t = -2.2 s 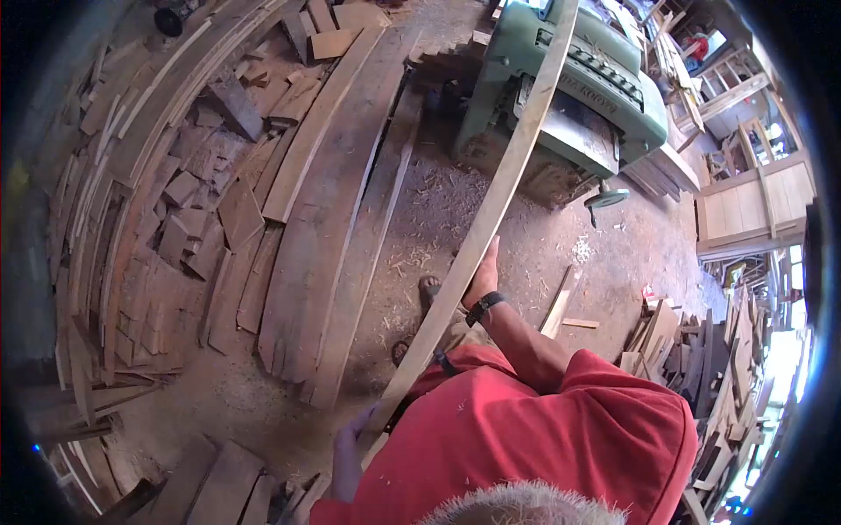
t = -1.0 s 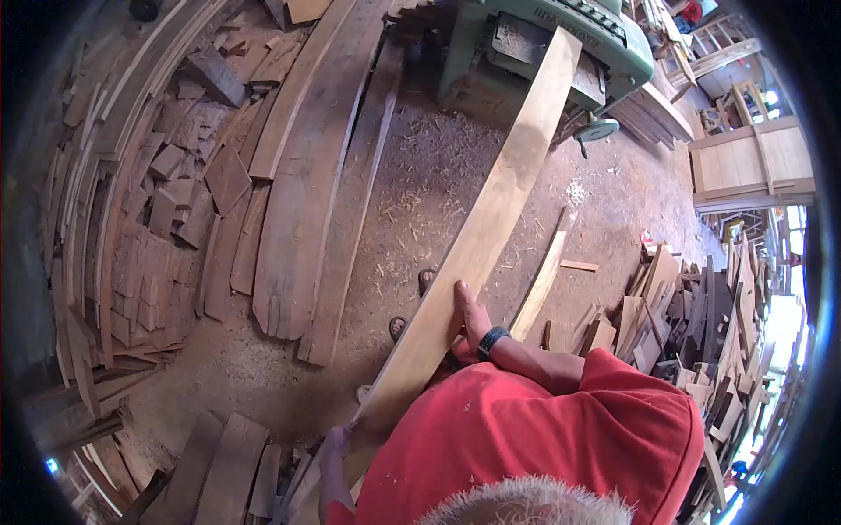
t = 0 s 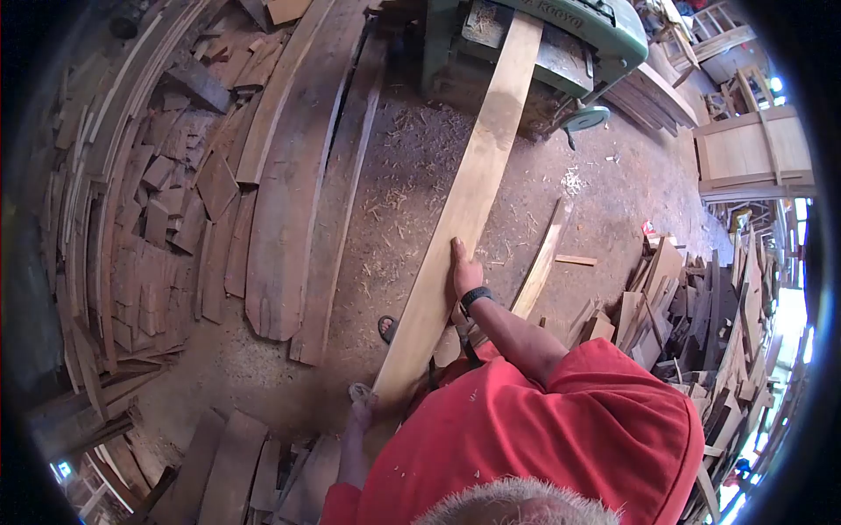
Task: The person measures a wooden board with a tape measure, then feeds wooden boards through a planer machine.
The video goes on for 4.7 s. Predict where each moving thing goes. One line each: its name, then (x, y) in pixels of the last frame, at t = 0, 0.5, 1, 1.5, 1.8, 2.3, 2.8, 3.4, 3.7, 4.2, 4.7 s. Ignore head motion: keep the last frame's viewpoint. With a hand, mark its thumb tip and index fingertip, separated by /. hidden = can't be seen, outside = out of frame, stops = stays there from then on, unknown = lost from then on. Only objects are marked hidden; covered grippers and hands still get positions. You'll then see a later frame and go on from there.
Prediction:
long pale wooden board: (442, 262) (452, 247) (458, 226) (466, 210) (473, 198) (465, 231) (475, 211) (489, 161) (489, 157) (483, 169) (493, 144)
left hand: (373, 398)/(368, 393) (384, 380)/(382, 390) (392, 365)/(386, 375) (400, 351)/(388, 361) (412, 342)/(397, 352) (417, 334)/(400, 348) (435, 312)/(419, 325) (437, 293)/(420, 305) (434, 288)/(422, 302) (448, 265)/(435, 287) (453, 247)/(432, 270)
right hand: (460, 241)/(459, 255) (471, 218)/(469, 239) (478, 197)/(476, 221) (487, 179)/(484, 204) (490, 172)/(483, 194) (493, 195)/(484, 209) (496, 182)/(489, 196) (499, 162)/(491, 179) (502, 152)/(491, 172) (499, 144)/(490, 164) (521, 133)/(515, 150)

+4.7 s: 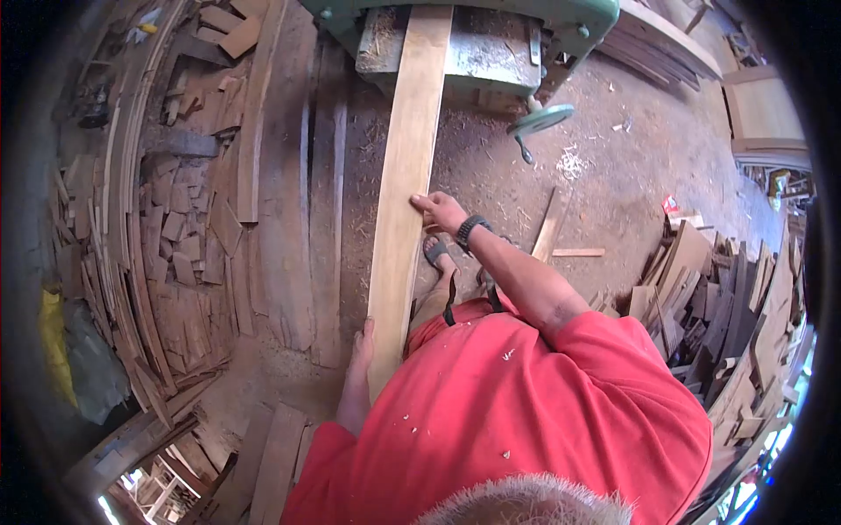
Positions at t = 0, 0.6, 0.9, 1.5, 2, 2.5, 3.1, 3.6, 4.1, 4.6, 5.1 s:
long pale wooden board: (401, 203) (405, 178) (406, 168) (406, 160) (405, 175) (404, 183) (400, 183) (404, 174) (410, 170) (416, 159) (422, 144)
left hand: (369, 318)/(367, 326) (373, 301)/(368, 305) (373, 292)/(370, 291) (374, 267)/(373, 274) (380, 265)/(377, 266) (378, 301)/(370, 306) (377, 299)/(371, 298) (383, 277)/(373, 284) (390, 257)/(380, 268) (397, 239)/(389, 251) (401, 224)/(395, 230)
right hand: (417, 197)/(419, 211) (555, 256)/(558, 263) (539, 247)/(542, 252) (552, 246)/(554, 251) (549, 248)/(550, 252) (544, 245)/(546, 249) (547, 248)/(548, 253) (556, 252)/(557, 257) (563, 254)/(563, 258) (531, 220)/(534, 226) (585, 262)/(585, 266)

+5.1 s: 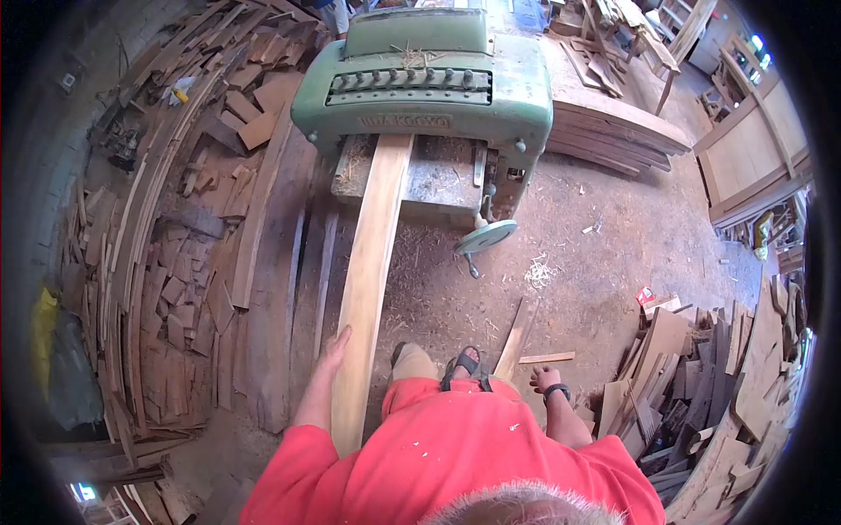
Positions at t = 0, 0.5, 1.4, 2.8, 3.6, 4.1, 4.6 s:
long pale wooden board: (369, 262) (367, 259) (373, 240) (355, 209) (439, 17) stops
left hand: (349, 328)/(349, 333) (348, 332)/(345, 341) (353, 300)/(347, 314) (389, 219)/(374, 232) (561, 52)/(549, 48) (547, 28)/(540, 26) (528, 21)/(527, 20)
right hand: (533, 366)/(534, 369) (541, 343)/(543, 347) (564, 276)/(565, 282) (611, 232)/(611, 239) (643, 199)/(642, 207) (641, 135)/(642, 141) (622, 73)/(625, 77)

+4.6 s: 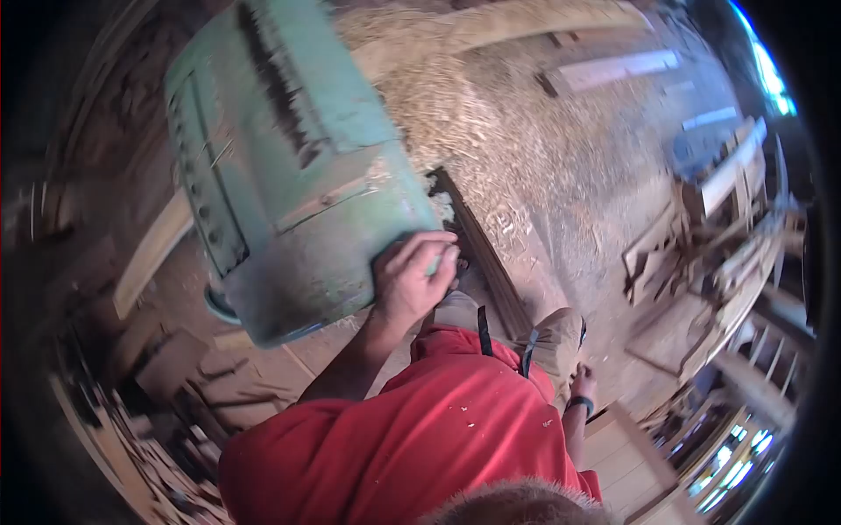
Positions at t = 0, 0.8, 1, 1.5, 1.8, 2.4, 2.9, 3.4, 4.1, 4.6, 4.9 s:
long pale wooden board: (407, 46) (407, 46) (407, 46) (407, 46) (407, 46) (407, 46) (407, 46) (407, 46) (586, 17) (595, 12) (593, 11)
left hand: (447, 249)/(448, 245) (426, 242)/(413, 245) (431, 231)/(419, 231) (442, 197)/(433, 199) (442, 188)/(428, 194) (439, 193)/(422, 192) (430, 187)/(410, 198) (518, 89)/(497, 94) outside outside/(540, 1) outside
right hand: (578, 365)/(580, 365) (584, 275)/(591, 277) (587, 253)/(593, 257) (619, 225)/(615, 229) (632, 242)/(628, 245) (652, 201)/(648, 204) (655, 196)/(651, 198) (650, 176)/(646, 179) (657, 152)/(654, 157) (664, 162)/(661, 167) (672, 167)/(668, 172)

